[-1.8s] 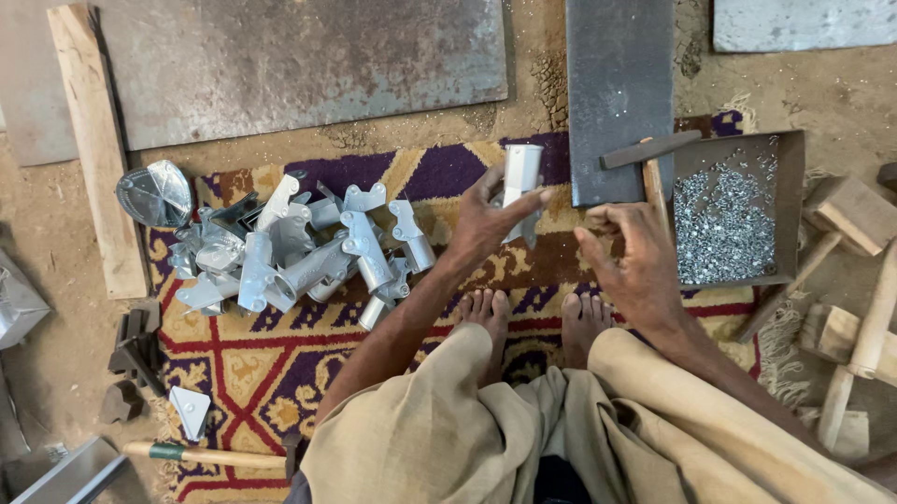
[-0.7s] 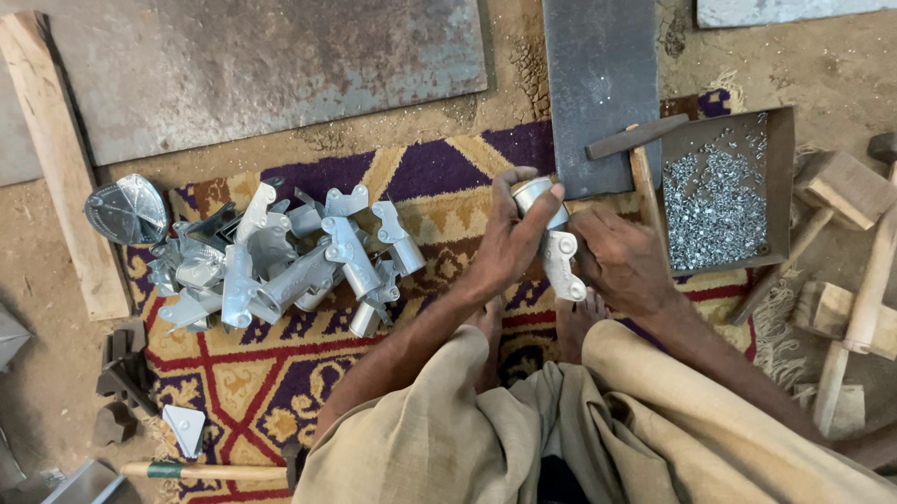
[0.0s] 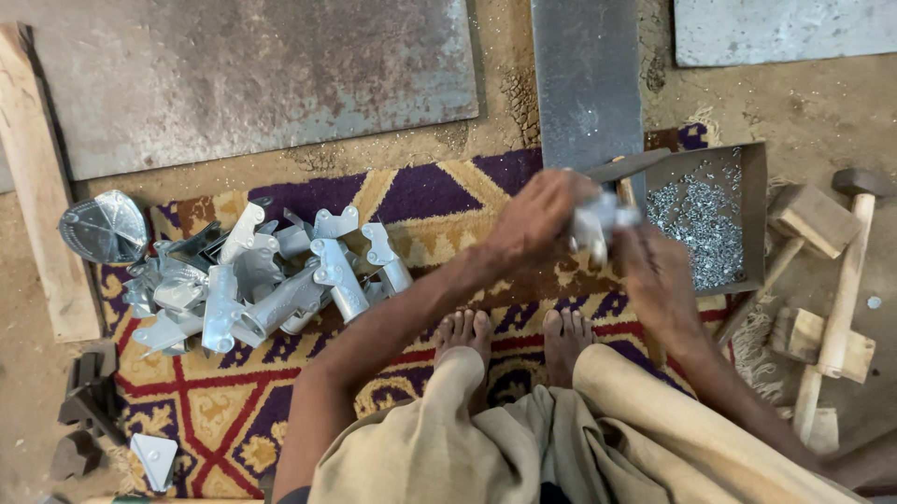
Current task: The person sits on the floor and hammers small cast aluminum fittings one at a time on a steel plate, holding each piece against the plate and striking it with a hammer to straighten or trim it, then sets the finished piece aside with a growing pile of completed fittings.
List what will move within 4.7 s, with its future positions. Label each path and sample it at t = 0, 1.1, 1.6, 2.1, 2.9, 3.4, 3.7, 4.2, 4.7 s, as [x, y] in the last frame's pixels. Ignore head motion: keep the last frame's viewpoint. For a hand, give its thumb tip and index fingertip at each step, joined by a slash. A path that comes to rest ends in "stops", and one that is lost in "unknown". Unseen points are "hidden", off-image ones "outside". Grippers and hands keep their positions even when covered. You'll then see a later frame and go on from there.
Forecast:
wooden-handled hammer with narrow steel head: [629, 210] [653, 200] [644, 204] [651, 196] [629, 203] stops
silver tubular metal fitting with lobed flanges: [600, 220] [579, 129] [578, 130] [511, 123] [529, 165] [539, 196] [537, 195] [504, 178] [527, 180]
left hand: [584, 234]/[599, 186] [594, 141]/[589, 107] [588, 146]/[585, 108] [539, 145]/[495, 103] [541, 181]/[531, 153] [554, 202]/[543, 175] [552, 204]/[543, 173] [528, 185]/[523, 171] [540, 195]/[539, 180]
right hand: [629, 233]/[609, 235] [667, 251]/[658, 275] [656, 247]/[650, 276] [662, 244]/[649, 281] [644, 237]/[623, 272] [671, 281]/[682, 285] [684, 267]/[688, 267] [607, 208]/[611, 200] [564, 203]/[574, 153]

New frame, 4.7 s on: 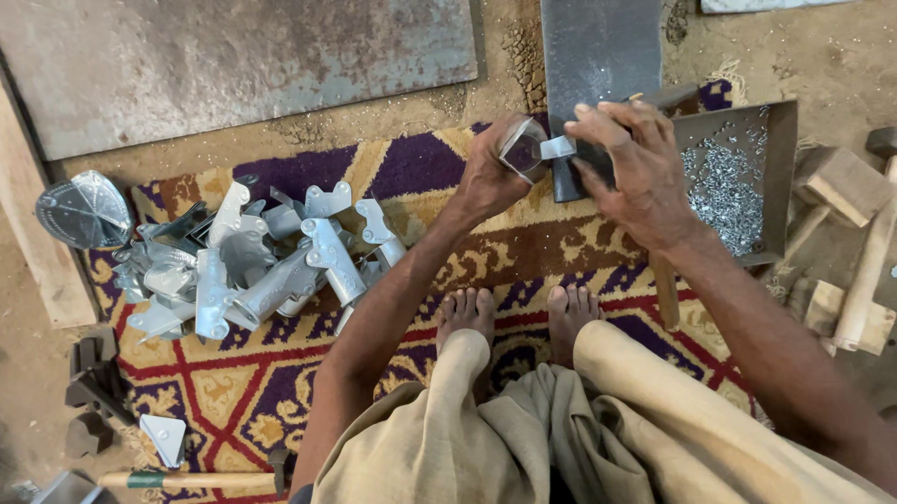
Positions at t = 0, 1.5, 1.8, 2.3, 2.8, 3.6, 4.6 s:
wooden-handled hammer with narrow steel head: [662, 273] [653, 207] [643, 203] [666, 181] [797, 227] [660, 191] [656, 188]
silver tubular metal fitting with lobed flanges: [531, 148] [535, 148] [535, 147] [535, 148] [543, 141] [567, 118] [566, 109]
left hand: [546, 164]/[544, 147] [543, 156]/[543, 149] [548, 163]/[543, 156] [540, 163]/[538, 150] [553, 155]/[546, 134] [575, 166]/[552, 88] [551, 78]/[549, 86]
right hand: [571, 173]/[584, 117] [656, 238]/[655, 234] [646, 240]/[656, 255] [662, 217]/[684, 217] [700, 245]/[691, 264] [668, 244]/[660, 267] [682, 258]/[687, 273]

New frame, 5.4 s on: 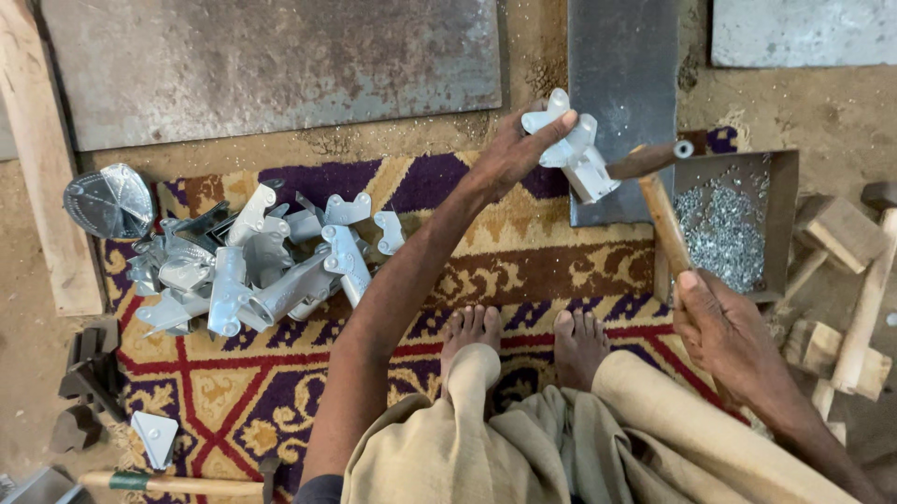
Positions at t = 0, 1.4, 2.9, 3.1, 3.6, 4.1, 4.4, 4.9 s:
silver tubular metal fitting with lobed flanges: [575, 148] [346, 221] hidden hidden hidden hidden hidden hidden
left hand: [568, 122]/[563, 113] [380, 245]/[323, 212] [576, 37]/[562, 37] [581, 36]/[565, 34] [571, 33]/[556, 35] [565, 35]/[540, 31] [580, 35]/[561, 38] [579, 38]/[551, 33]
right hand: [692, 281]/[678, 315] [650, 279]/[640, 289] outside outside outside outside outside outside

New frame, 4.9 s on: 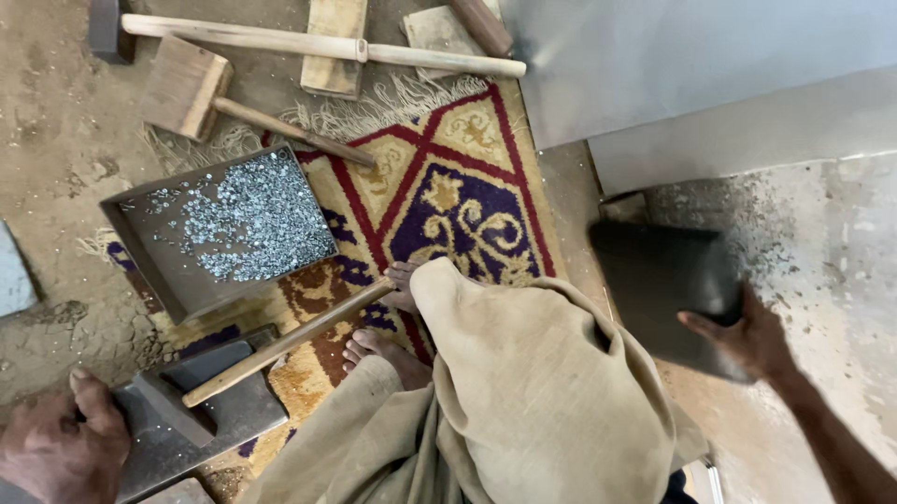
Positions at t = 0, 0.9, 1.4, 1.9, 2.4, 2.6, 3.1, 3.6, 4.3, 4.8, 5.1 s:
wooden-handled hammer with narrow steel head: [262, 358] [262, 358] [262, 358] [252, 349] [283, 264] [277, 272] [257, 286] [257, 286] [257, 286] [231, 270] [254, 283]
silver tubular metal fitting with lobed flanges: hidden outside outside outside outside outside outside outside [232, 448] [220, 409] [221, 405]
left hand: [76, 399]/[85, 424] [129, 379]/[85, 388] [399, 391]/[389, 392] [393, 366]/[368, 368] [308, 303]/[232, 298] [44, 500]/outside [363, 462]/[331, 502] outside [233, 487]/[235, 444] [216, 442]/[221, 404] [215, 438]/[219, 405]
right hand: [680, 316]/[718, 289] [410, 100]/[392, 64] [286, 284]/[272, 246] [285, 323]/[303, 313] [341, 243]/[373, 239] [344, 245]/[373, 239] [311, 279]/[325, 305] [299, 165]/[292, 163] [239, 378]/[194, 368] [285, 293]/[317, 280] [305, 289]/[343, 285]

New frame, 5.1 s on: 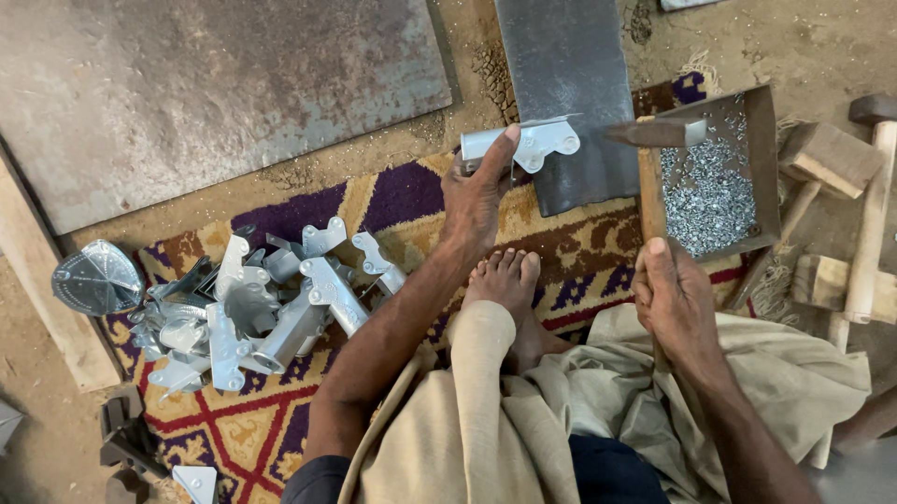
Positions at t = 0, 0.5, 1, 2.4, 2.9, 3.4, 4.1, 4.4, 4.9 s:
wooden-handled hammer with narrow steel head: [652, 193] [633, 192] [785, 230] [620, 181] [633, 198] [648, 223] [643, 226] [640, 222] [615, 209]
silver tubular metal fitting with lobed flanges: [521, 143] [525, 143] [523, 135] [481, 126] [520, 137] [553, 141] stops
left hand: [510, 139]/[509, 136] [518, 142]/[504, 141] [515, 133]/[506, 136] [460, 134]/[456, 130] [483, 148]/[488, 151] [515, 149]/[515, 154] [533, 150]/[521, 154] [535, 151]/[521, 158] [538, 148]/[522, 149]
right hand: [661, 246]/[641, 276] [643, 248]/[634, 262] [682, 252]/[662, 267] [611, 171]/[657, 131] [619, 237]/[641, 236] [652, 263]/[638, 291] [640, 267]/[631, 272] [636, 258]/[632, 266] [628, 259]/[625, 278]

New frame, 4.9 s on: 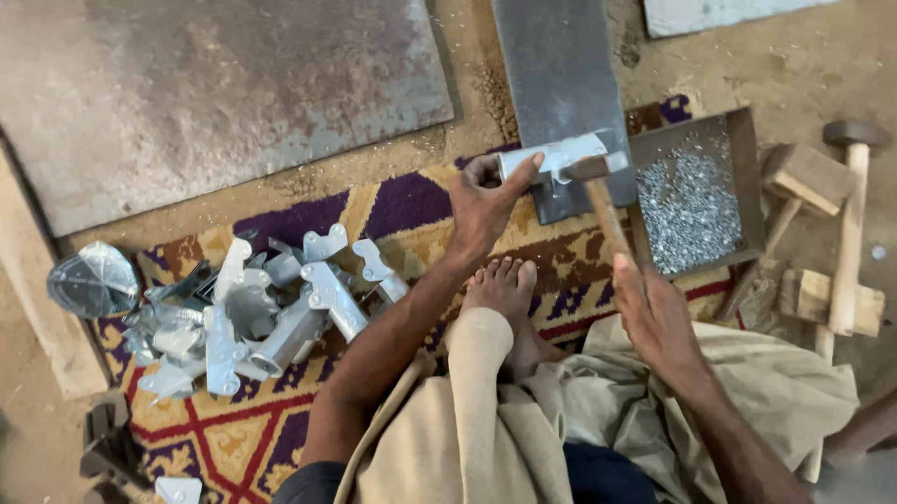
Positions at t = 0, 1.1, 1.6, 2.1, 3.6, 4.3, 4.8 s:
silver tubular metal fitting with lobed flanges: [552, 158] [454, 165] [478, 166] [495, 170] [537, 169] stops
left hand: [535, 161]/[519, 163] [411, 115]/[433, 122] [467, 141]/[461, 138] [489, 145]/[481, 147] [551, 147]/[517, 160] [550, 146]/[517, 155] [547, 150]/[515, 163]
right hand: [622, 269]/[618, 288] [639, 230]/[621, 239] [685, 249]/[696, 251] [588, 191]/[618, 154] [616, 279]/[616, 293] [607, 278]/[613, 291] [602, 266]/[597, 288]

